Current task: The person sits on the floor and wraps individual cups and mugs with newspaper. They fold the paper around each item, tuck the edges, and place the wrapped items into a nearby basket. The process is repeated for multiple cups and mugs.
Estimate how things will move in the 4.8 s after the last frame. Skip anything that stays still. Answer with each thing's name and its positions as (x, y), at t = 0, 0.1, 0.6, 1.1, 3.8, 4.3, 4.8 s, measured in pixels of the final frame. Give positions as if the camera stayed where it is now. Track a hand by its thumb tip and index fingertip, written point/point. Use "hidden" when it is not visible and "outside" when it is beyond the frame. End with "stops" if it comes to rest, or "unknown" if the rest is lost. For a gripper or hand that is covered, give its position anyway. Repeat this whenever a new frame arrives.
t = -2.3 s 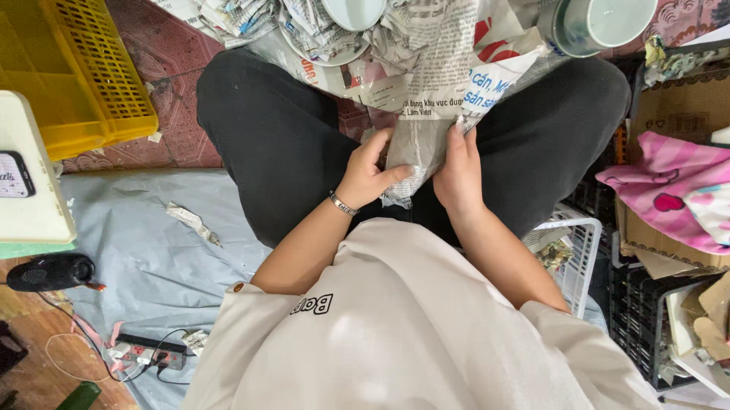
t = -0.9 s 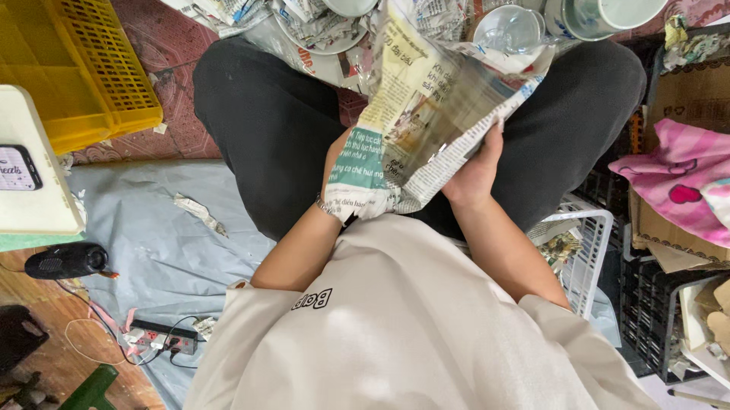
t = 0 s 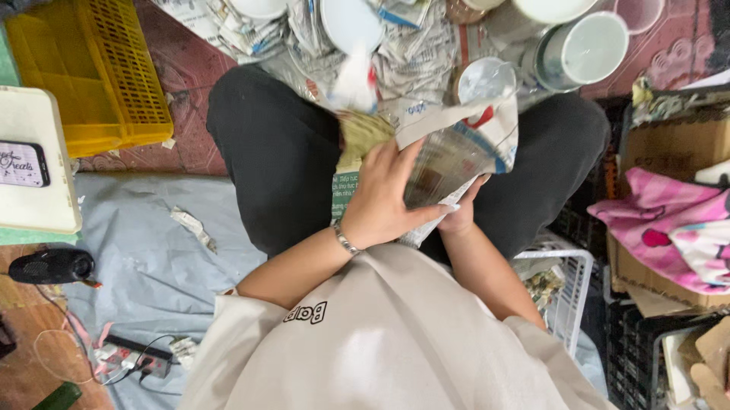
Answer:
large newspaper sheet: (428, 142) (440, 145) (448, 145) (417, 160) (384, 173) (389, 172) (345, 130)
clear drinking glass: (443, 165) (451, 159) (448, 151) (448, 195) hidden hidden hidden
left hand: (440, 206)/(419, 132) (459, 200)/(431, 114) (457, 186)/(437, 121) (444, 234)/(421, 201) unknown
right hand: (491, 175)/(443, 137) (491, 171)/(447, 132) (470, 154)/(434, 140) (450, 161)/(427, 153) (434, 165)/(421, 157) (444, 152)/(426, 147) (441, 122)/(394, 112)

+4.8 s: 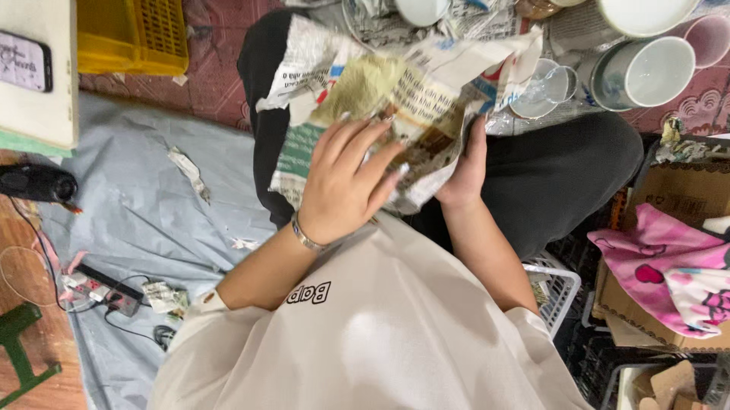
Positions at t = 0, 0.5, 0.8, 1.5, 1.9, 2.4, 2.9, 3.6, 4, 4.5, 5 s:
large newspaper sheet: (382, 108) (348, 121) (337, 125) (321, 190) (316, 194) (300, 192) (321, 196) (324, 200) (321, 201) (325, 198) (329, 209)
newspaper scrap with red print: hidden hidden hidden hidden hidden hidden (410, 93) (398, 100) (383, 117) (414, 98) (410, 109)
left hand: (392, 174)/(395, 147) (386, 170)/(391, 112) (403, 179)/(401, 112) (351, 238)/(369, 216) (344, 189)/(347, 181) (334, 175)/(342, 166) (357, 183)/(368, 162) (358, 187)/(368, 167) stops
right hand: (478, 124)/(432, 103) (407, 160)/(382, 165) (398, 169)/(380, 178) (407, 195)/(422, 141) (405, 220)/(403, 149) (373, 185)/(370, 128) (413, 105)/(410, 101) (367, 126)/(373, 121) (382, 106)/(377, 95) (411, 87)/(397, 80) (401, 107)/(395, 93)

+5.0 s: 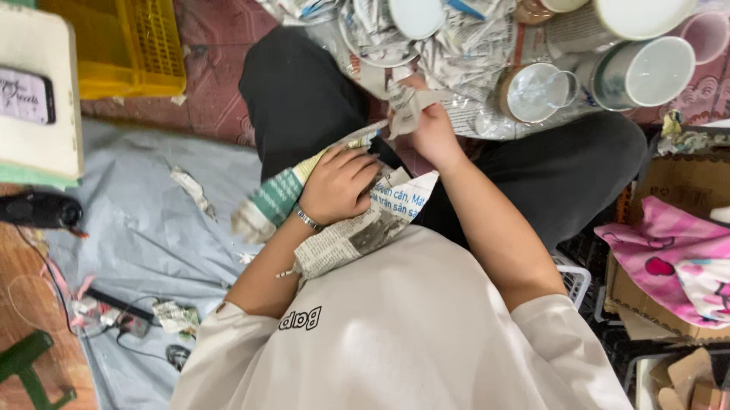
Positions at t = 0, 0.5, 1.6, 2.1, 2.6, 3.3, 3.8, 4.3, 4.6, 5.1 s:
large newspaper sheet: (336, 211) (344, 206) (337, 204) (332, 202) (332, 217) (313, 220) (315, 215) (314, 195) (331, 191) (312, 214)
newspaper scrap with red print: (411, 106) (594, 162) hidden hidden hidden hidden hidden hidden hidden hidden
left hand: (365, 189)/(377, 165) (372, 190)/(385, 164) (368, 185)/(388, 160) (365, 188)/(386, 163) (366, 189)/(392, 179) (348, 204)/(348, 201) (305, 171)/(294, 152) outside (244, 100)/(230, 79) (280, 234)/(264, 209)
right hand: (402, 105)/(395, 91) (602, 149)/(618, 125) (627, 237)/(615, 232) (660, 215)/(624, 217) (386, 182)/(376, 152) (389, 228)/(381, 159) (384, 195)/(376, 179) (393, 188)/(388, 182) (407, 182)/(405, 159) (400, 236)/(419, 219)

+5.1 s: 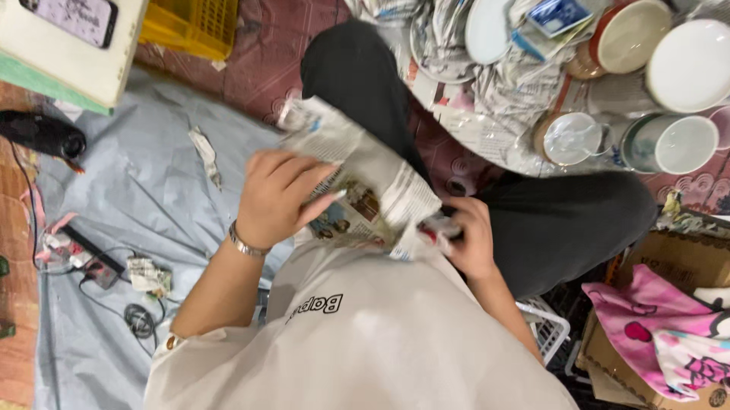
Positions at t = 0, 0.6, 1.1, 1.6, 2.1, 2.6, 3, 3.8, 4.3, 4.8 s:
large newspaper sheet: (359, 188) (361, 117) (371, 111) (384, 94) (342, 138) (352, 131) (367, 173) (363, 165) (364, 157) (350, 158)
left hand: (334, 197)/(330, 167) (389, 192)/(403, 137) (308, 152)/(316, 115) (320, 163)/(344, 145) (316, 192)/(312, 178) (342, 135)/(339, 135) (350, 166)/(356, 164) (307, 172)/(317, 141) (301, 208)/(301, 199) (254, 146)/(235, 126)
right hand: (428, 233)/(453, 220) (419, 208)/(415, 171) (435, 175)/(419, 158) (430, 181)/(417, 165) (416, 193)/(417, 164) (414, 187)/(420, 150) (425, 187)/(421, 180) (430, 186)/(426, 177) (430, 176)/(423, 170) (425, 184)/(419, 176)

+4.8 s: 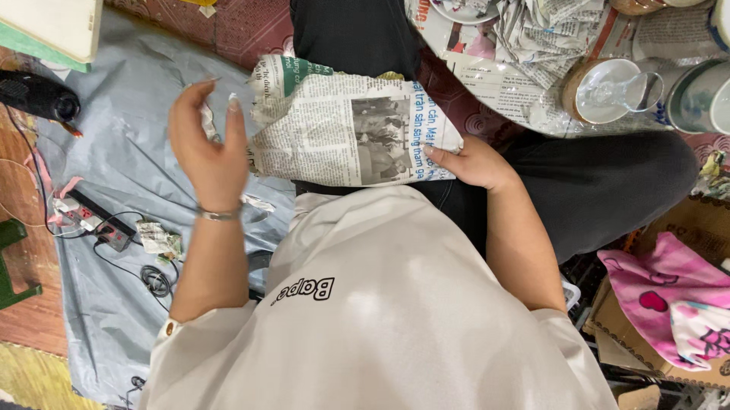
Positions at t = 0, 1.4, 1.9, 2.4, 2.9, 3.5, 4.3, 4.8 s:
large newspaper sheet: (348, 125) (355, 82) (365, 107) (379, 97) (353, 98) (365, 115) (355, 116) (360, 120)
left hand: (239, 112)/(217, 90) (363, 131)/(359, 92) (389, 146)/(402, 116) (409, 133)/(411, 100) (349, 147)/(349, 123) (356, 178)/(367, 136) (320, 136)/(284, 97) (374, 157)/(365, 101)
right hand: (429, 153)/(424, 145) (435, 132)/(442, 99) (416, 132)/(425, 94) (437, 139)/(440, 112) (413, 110)/(409, 75) (405, 169)/(442, 73) (395, 133)/(399, 123) (407, 119)/(410, 115)

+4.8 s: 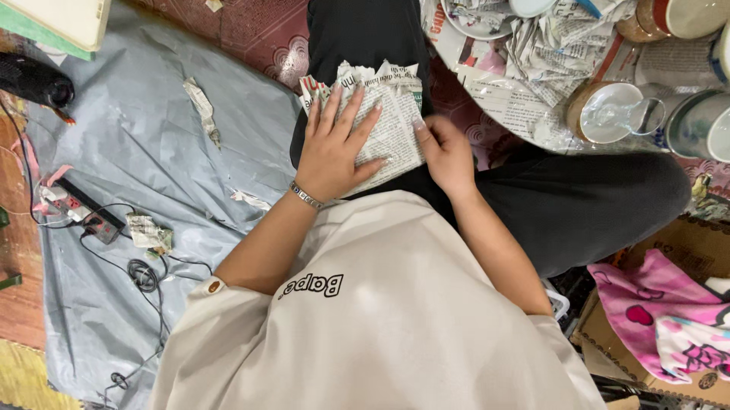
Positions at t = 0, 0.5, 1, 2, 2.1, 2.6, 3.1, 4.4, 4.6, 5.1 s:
large newspaper sheet: (371, 128) (369, 137) (369, 139) (365, 118) (374, 115) (381, 111) (381, 114) (439, 117) (428, 128) (379, 145)
left hand: (383, 164)/(379, 109) (347, 167)/(357, 130) (348, 175)/(358, 158) (336, 114)/(316, 83) (364, 127)/(363, 93) (384, 145)/(371, 84) (373, 143)/(363, 86) (401, 180)/(424, 179) (382, 148)/(414, 141) (366, 163)/(383, 151)
right hand: (417, 128)/(420, 124) (423, 136)/(391, 130) (406, 162)/(395, 140) (399, 104)/(412, 120) (399, 104)/(411, 120) (413, 96)/(424, 103) (355, 146)/(352, 99) (447, 119)/(441, 104) (442, 120)/(458, 83) (417, 148)/(403, 128)

